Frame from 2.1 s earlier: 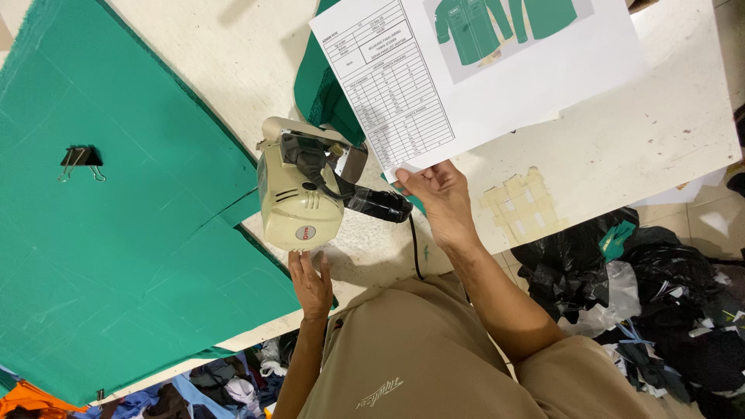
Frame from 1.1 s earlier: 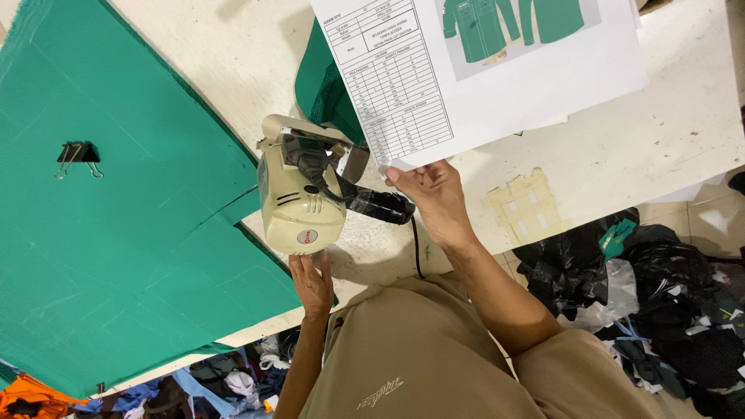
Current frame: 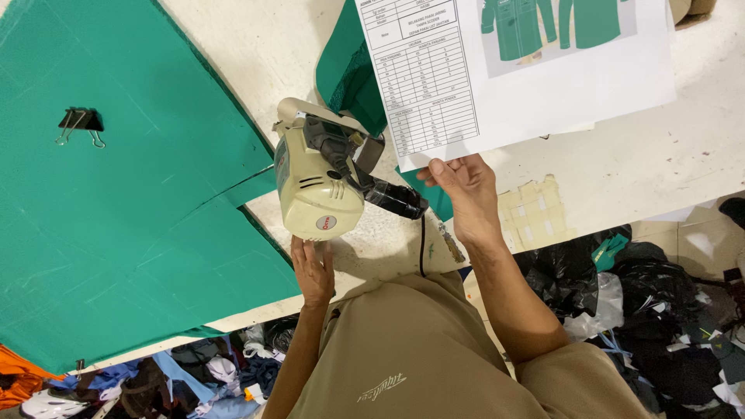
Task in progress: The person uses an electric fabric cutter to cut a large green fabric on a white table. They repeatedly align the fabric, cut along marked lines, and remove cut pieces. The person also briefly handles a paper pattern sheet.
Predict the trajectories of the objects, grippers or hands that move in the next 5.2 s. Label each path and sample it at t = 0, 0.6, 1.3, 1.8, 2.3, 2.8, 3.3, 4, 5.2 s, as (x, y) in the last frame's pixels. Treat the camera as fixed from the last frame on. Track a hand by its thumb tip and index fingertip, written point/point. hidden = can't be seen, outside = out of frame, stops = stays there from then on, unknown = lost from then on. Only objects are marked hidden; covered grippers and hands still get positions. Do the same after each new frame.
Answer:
printed paper pattern sheet: (512, 58) (513, 59) (514, 59) (512, 57) (512, 55) (515, 55) (514, 54) (518, 51) (532, 55)
left hand: (327, 245)/(310, 236) (327, 245)/(308, 231) (327, 244)/(307, 231) (327, 245)/(306, 231) (327, 244)/(307, 231) (328, 243)/(309, 228) (327, 242)/(311, 227) (329, 239)/(313, 226) (330, 235)/(312, 220)

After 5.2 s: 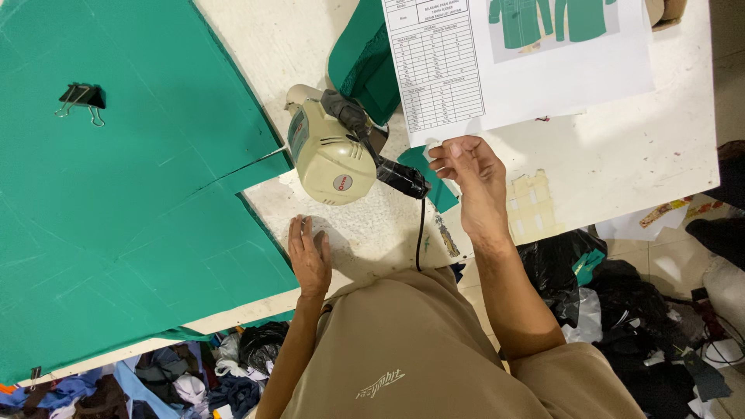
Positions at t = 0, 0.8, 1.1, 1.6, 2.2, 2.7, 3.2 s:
curved green fabric strip: (432, 176) (432, 176) (432, 176) (410, 173) (414, 186) (386, 204) (370, 194)
left hand: (324, 235)/(308, 218) (329, 233)/(313, 215) (328, 232)/(311, 214) (333, 245)/(319, 225) (356, 220)/(352, 201) (386, 176)/(380, 163) (385, 183)/(379, 168)
right hand: (452, 145)/(444, 148) (475, 165)/(473, 161) (467, 173)/(474, 162) (421, 178)/(440, 165) (444, 157)/(443, 152) (420, 163)/(418, 165) (424, 162)/(415, 161)

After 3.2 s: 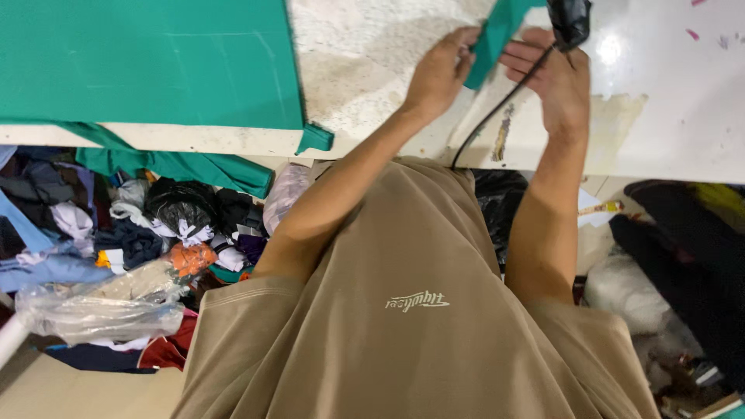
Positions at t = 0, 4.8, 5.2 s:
cream electric fabric cutter: (568, 17) (444, 80) (465, 86)
curved green fabric strip: (498, 33) (557, 34) (557, 34)
right hand: (551, 38)/(529, 37) (406, 120)/(412, 114) (421, 135)/(429, 126)

